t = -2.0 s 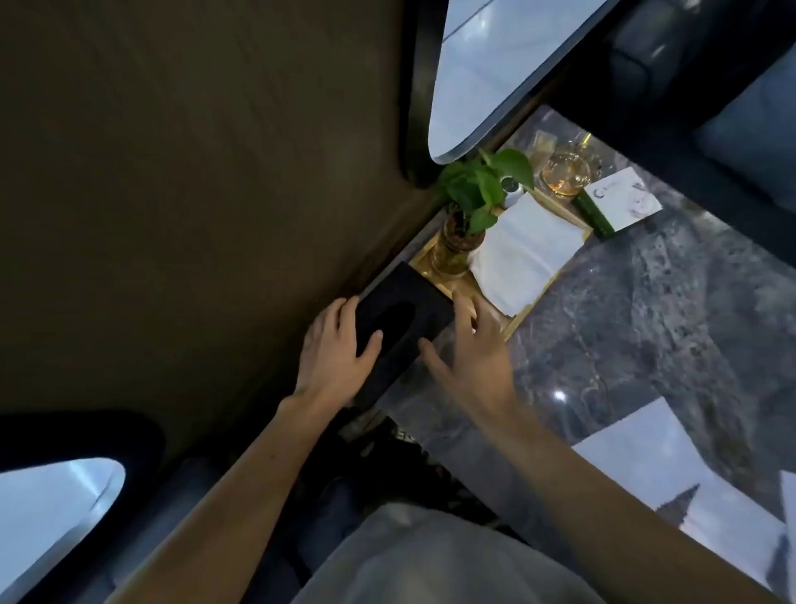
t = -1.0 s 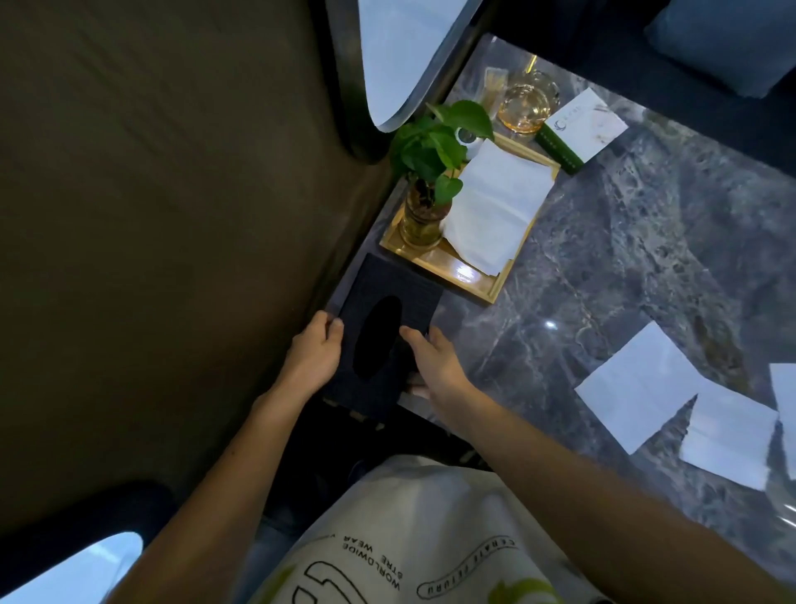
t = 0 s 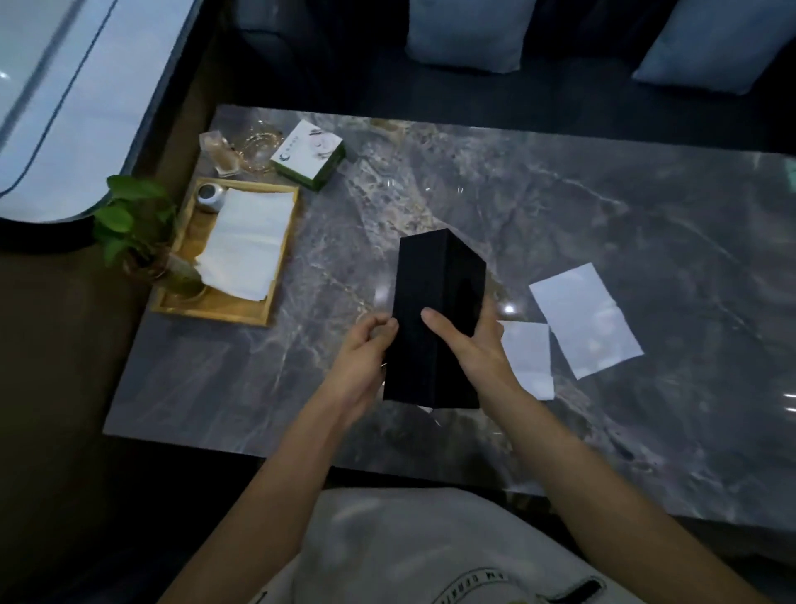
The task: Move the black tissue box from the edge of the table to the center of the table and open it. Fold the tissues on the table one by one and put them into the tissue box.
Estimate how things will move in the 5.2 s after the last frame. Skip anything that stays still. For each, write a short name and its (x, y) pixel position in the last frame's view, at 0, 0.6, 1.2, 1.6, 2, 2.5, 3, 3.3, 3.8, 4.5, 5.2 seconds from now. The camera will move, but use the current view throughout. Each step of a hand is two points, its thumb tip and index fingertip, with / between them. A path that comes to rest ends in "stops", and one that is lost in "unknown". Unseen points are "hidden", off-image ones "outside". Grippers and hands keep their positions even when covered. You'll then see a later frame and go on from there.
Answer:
black tissue box: (434, 320) (444, 322) (426, 305) (413, 303) (410, 306) (411, 302) (379, 314) (358, 327) (325, 355) (350, 366) (349, 373)
left hand: (397, 322)/(409, 329) (423, 324)/(422, 323) (375, 303)/(383, 284) (383, 309)/(386, 284) (386, 317)/(377, 275) (385, 315)/(380, 274) (342, 312)/(334, 289) (308, 331)/(308, 312) (272, 369)/(274, 346) (278, 368)/(282, 344) (288, 366)/(278, 341)
right hand: (421, 312)/(461, 282) (466, 313)/(448, 305) (427, 300)/(457, 289) (404, 301)/(448, 274) (386, 313)/(426, 277) (389, 309)/(419, 273) (405, 303)/(411, 284) (383, 305)/(372, 303) (365, 334)/(348, 334) (409, 362)/(401, 371) (439, 337)/(457, 311)

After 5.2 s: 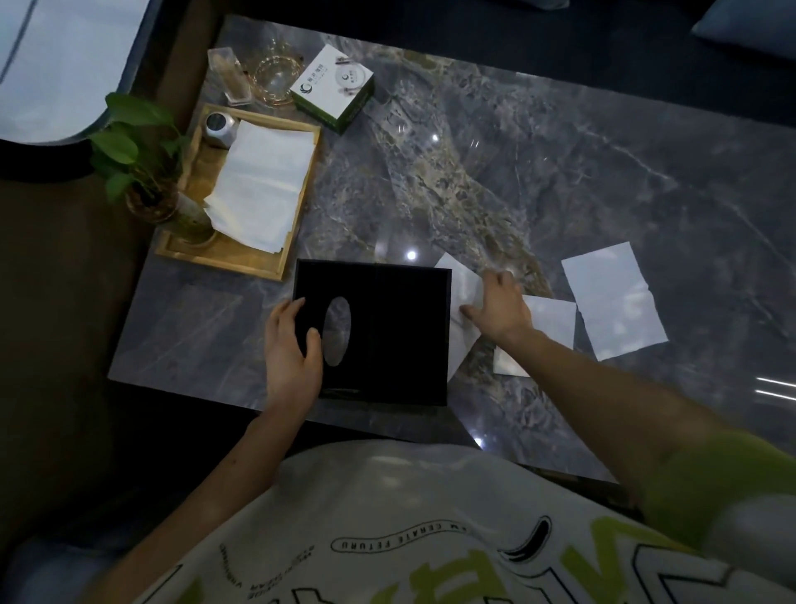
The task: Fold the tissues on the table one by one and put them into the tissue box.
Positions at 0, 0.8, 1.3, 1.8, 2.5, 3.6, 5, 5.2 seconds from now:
white tissue: (463, 311) (495, 266) (493, 305) (445, 295) (390, 295) (337, 302) (341, 327) (340, 327)
left hand: (309, 328)/(299, 301) (463, 286)/(430, 226) (465, 283)/(471, 273) (423, 279)/(427, 265) (329, 297)/(336, 286) (294, 288)/(295, 253) (323, 350)/(317, 340) (325, 353)/(317, 355)
right hand: (463, 309)/(484, 282) (504, 271)/(492, 263) (521, 270)/(500, 262) (479, 307)/(472, 277) (422, 287)/(401, 266) (349, 280)/(344, 269) (358, 311)/(348, 303) (359, 311)/(349, 303)

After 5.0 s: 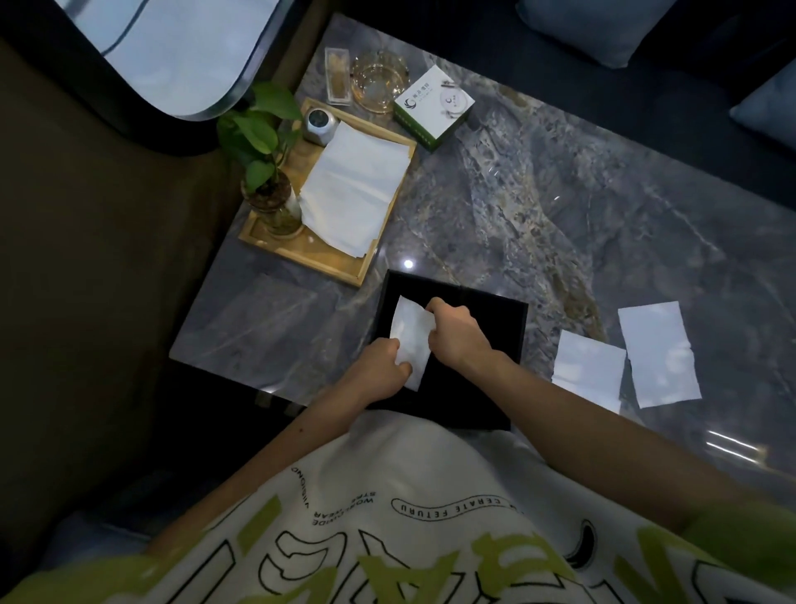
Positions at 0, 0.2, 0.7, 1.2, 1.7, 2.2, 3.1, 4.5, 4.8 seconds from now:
white tissue: (588, 370) (588, 370) (588, 370) (588, 370) (588, 370) (586, 377) (585, 377) (511, 319) (488, 304)
left hand: (404, 362)/(391, 350) (404, 365)/(392, 366) (412, 369)/(400, 359) (421, 349)/(420, 312) (556, 363)/(555, 332) (578, 378)/(556, 352) (577, 364)/(576, 363) (496, 300)/(495, 285) (453, 302)/(465, 287)
right hand: (441, 330)/(430, 319) (442, 330)/(431, 319) (438, 339)/(434, 327) (454, 338)/(450, 307) (585, 378)/(603, 360) (623, 390)/(631, 381) (615, 382)/(609, 378) (551, 329)/(553, 291) (530, 321)/(528, 286)

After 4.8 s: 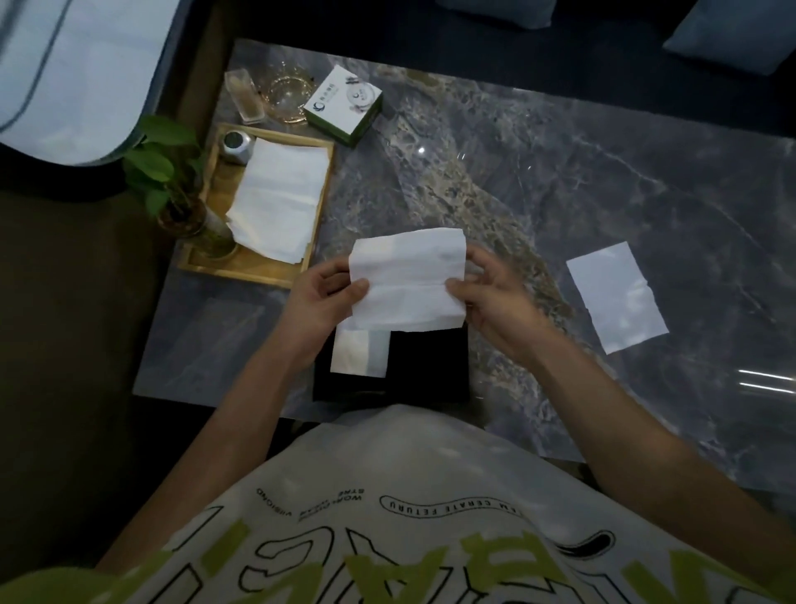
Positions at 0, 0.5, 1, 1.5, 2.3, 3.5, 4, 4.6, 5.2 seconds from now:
white tissue: (407, 280) (385, 288) (373, 292) (382, 284) (381, 288) (362, 317) (367, 328) (361, 332) (358, 327)
left hand: (367, 284)/(372, 267) (333, 297)/(349, 286) (319, 273)/(359, 270) (355, 280)/(362, 299) (359, 281)/(366, 274) (332, 322)/(344, 300) (340, 335)/(341, 314) (351, 347)/(346, 348) (354, 353)/(349, 338)
right hand: (446, 287)/(439, 254) (430, 285)/(419, 276) (414, 272)/(391, 264) (410, 260)/(401, 256) (407, 272)/(402, 258) (374, 308)/(380, 290) (383, 324)/(388, 304) (380, 317)/(373, 316) (382, 334)/(376, 331)

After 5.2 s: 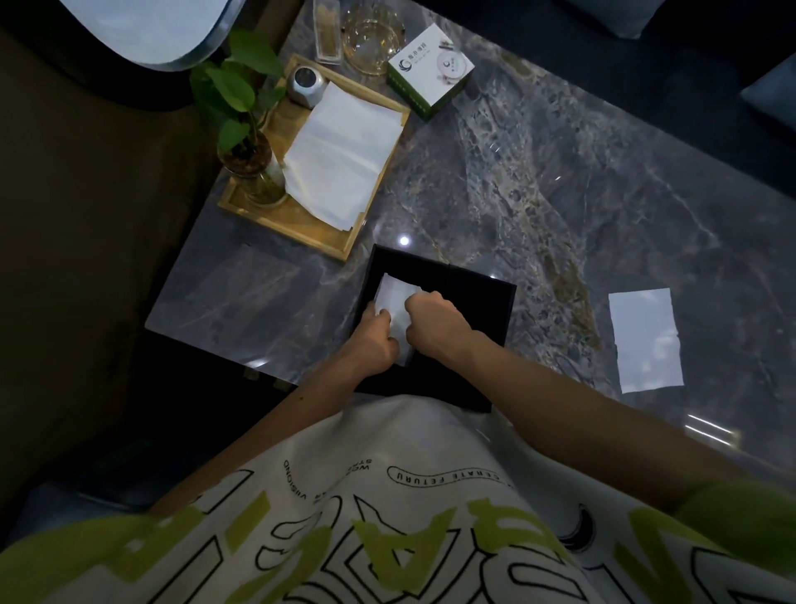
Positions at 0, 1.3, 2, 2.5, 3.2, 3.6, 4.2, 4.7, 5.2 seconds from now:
white tissue: (397, 314) (389, 331) stops
white tissue: (645, 340) (645, 340) (644, 336) (633, 347) (592, 357) (510, 344) (462, 326) (465, 329) (455, 319)
left hand: (388, 339)/(382, 321) (625, 361)/(611, 340) (634, 350)/(622, 326) (618, 353)/(598, 325) (582, 342)/(572, 331) (478, 322)/(480, 314) (415, 310)/(427, 297) (404, 318)/(423, 326) (402, 292)/(421, 293)
right hand: (422, 328)/(422, 325) (663, 362)/(672, 334) (673, 346)/(676, 323) (660, 354)/(661, 337) (625, 351)/(610, 345) (544, 339)/(547, 330) (505, 329)/(501, 307) (504, 327)/(494, 315) (513, 326)/(488, 317)

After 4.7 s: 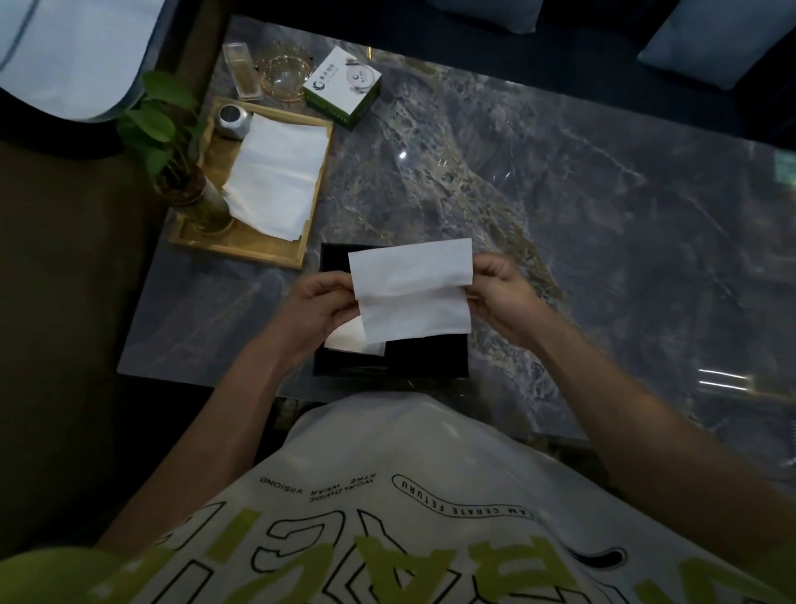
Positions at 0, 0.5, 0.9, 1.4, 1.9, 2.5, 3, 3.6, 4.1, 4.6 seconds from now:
white tissue: (413, 290) (401, 283) (399, 270) (405, 295) (380, 303) (364, 311) (357, 300) stops
left hand: (357, 296)/(371, 293) (346, 269)/(366, 269) (338, 250)/(374, 262) (396, 293)/(389, 265) (361, 299)/(366, 296) (355, 325)/(342, 292) (361, 337)/(351, 325) (363, 336)/(349, 305) (362, 343)/(352, 310) (347, 314)/(347, 289)
right hand: (450, 282)/(436, 271) (457, 278)/(429, 272) (456, 250)/(423, 251) (422, 271)/(412, 265) (398, 301)/(399, 288) (384, 304)/(381, 290) (378, 299)/(374, 282) (377, 308)/(370, 301) (370, 318)/(371, 311) (374, 289)/(366, 273)

